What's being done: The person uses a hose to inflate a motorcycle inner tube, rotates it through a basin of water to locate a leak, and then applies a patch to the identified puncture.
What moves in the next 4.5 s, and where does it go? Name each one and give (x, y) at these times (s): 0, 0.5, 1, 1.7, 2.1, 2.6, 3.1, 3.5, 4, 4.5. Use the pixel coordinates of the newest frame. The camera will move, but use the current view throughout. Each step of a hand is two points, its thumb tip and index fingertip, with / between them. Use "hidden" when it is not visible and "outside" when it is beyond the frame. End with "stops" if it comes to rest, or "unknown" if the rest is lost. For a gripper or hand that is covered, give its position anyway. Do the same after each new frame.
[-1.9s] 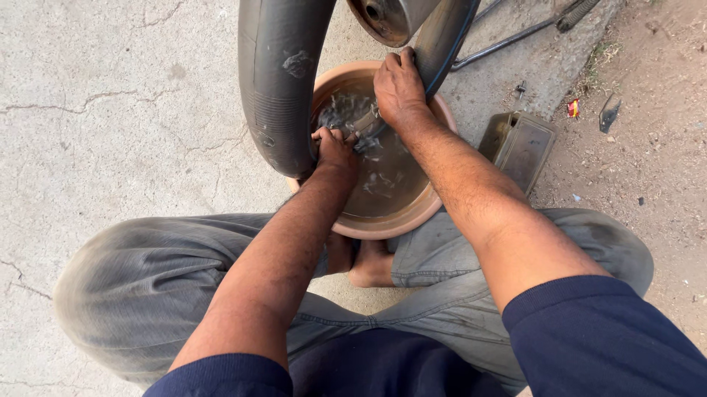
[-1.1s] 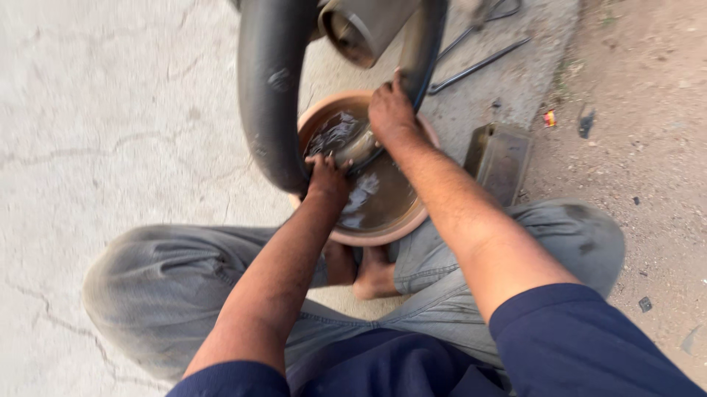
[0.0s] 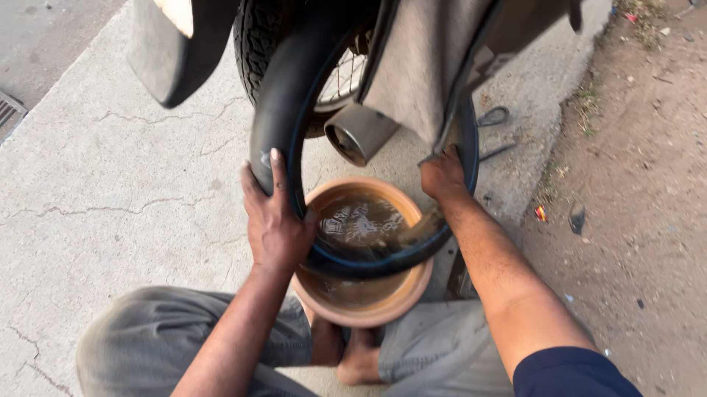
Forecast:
black rubber inner tube: (331, 260) (345, 274) (348, 273) (343, 255) (338, 250) (390, 238) (341, 248) (343, 258) (338, 250) (345, 237)
left hand: (312, 213)/(272, 153) (327, 210)/(288, 131) (332, 171)/(308, 76) (317, 138)/(253, 98) (332, 75)/(262, 42) (383, 56)/(298, 9) (334, 119)/(297, 112) (320, 152)/(277, 162) (305, 125)/(283, 99) (362, 26)/(319, 17)
right hand: (430, 175)/(425, 168) (433, 133)/(448, 116) (430, 168)/(439, 145) (439, 168)/(445, 134) (432, 178)/(440, 142) (458, 185)/(458, 147) (432, 190)/(443, 160) (449, 159)/(454, 146) (438, 168)/(437, 128) (429, 193)/(432, 159)

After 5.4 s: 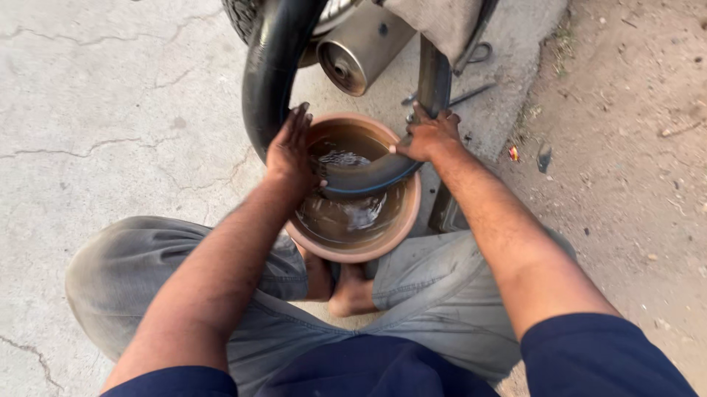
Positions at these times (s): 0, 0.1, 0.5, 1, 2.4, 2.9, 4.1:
black rubber inner tube: (271, 105) (269, 106) (272, 108) (281, 106) (284, 108) (288, 110) (290, 114)
left hand: (321, 183)/(312, 126) (320, 177)/(310, 136) (307, 180)/(311, 154) (323, 157)/(317, 143) (326, 142)/(320, 131) (319, 141)/(318, 130) (322, 148)/(320, 133)
right hand: (393, 152)/(410, 128) (390, 159)/(407, 128) (385, 169)/(396, 132) (377, 160)/(394, 129) (377, 128)/(385, 121) (377, 127)/(387, 121) (373, 140)/(384, 122)

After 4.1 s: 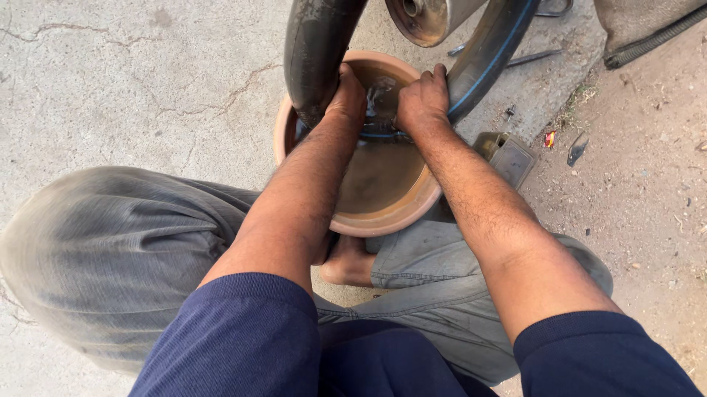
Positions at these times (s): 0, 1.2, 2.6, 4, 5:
black rubber inner tube: (313, 66) (296, 50) (365, 152) (353, 168) (280, 11)
left hand: (343, 115)/(342, 96) (344, 142)/(332, 121) (365, 79)/outside (394, 73)/outside (331, 93)/(320, 78)
right hand: (400, 118)/(416, 100) (399, 152)/(423, 120) outside (450, 85)/(481, 36) (415, 110)/(438, 80)

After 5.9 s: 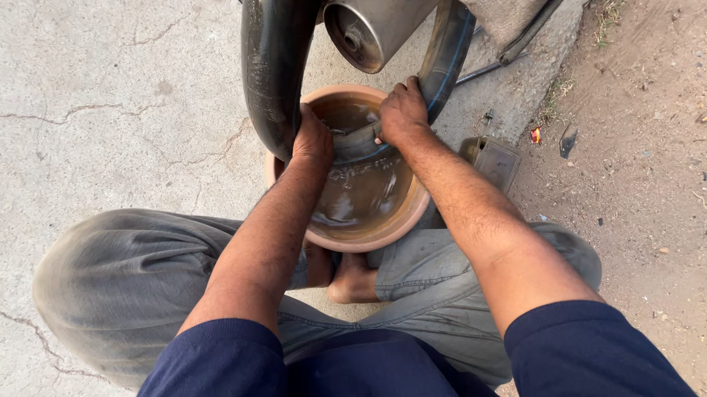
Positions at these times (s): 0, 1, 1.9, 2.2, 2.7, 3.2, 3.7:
black rubber inner tube: (273, 94) (271, 98) (249, 126) (372, 139) (263, 169) (252, 130) (249, 124)
left hand: (318, 149)/(308, 137) (328, 163)/(318, 145) (339, 213)/(345, 144) (355, 190)/(354, 103) (346, 202)/(359, 135) (341, 149)/(358, 91) (332, 142)/(385, 101)
right hand: (378, 145)/(399, 109) (396, 181)/(388, 126) (434, 162)/(423, 113) (429, 150)/(467, 83) (412, 142)/(425, 99) (419, 108)/(431, 68) (401, 98)/(414, 58)

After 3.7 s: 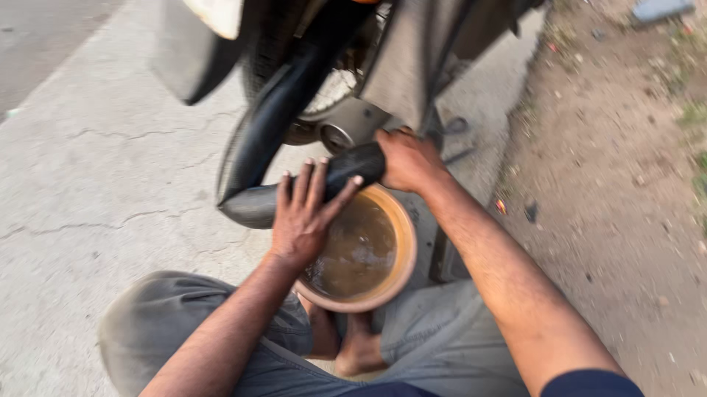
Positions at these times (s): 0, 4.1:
black rubber inner tube: (256, 204) (390, 107)
left hand: (322, 212)/(359, 179) (310, 156)/(324, 128)
right hand: (374, 174)/(381, 144) (467, 284)/(472, 277)

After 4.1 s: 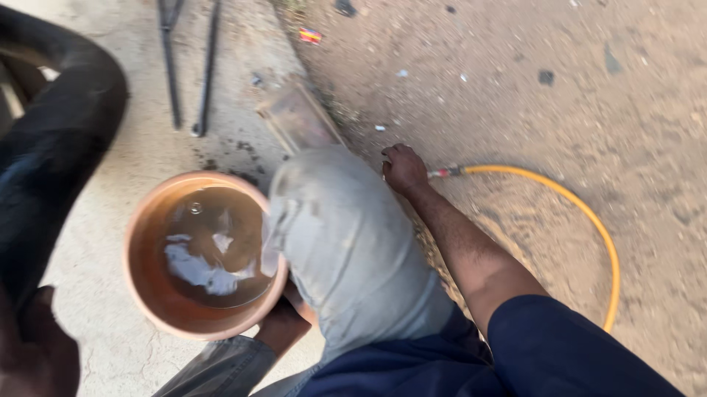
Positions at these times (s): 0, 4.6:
black rubber inner tube: (50, 165) (85, 194)
left hand: (46, 305)/outside (82, 335)/(47, 325)
right hand: (386, 165)/(385, 155) (367, 85)/(368, 87)

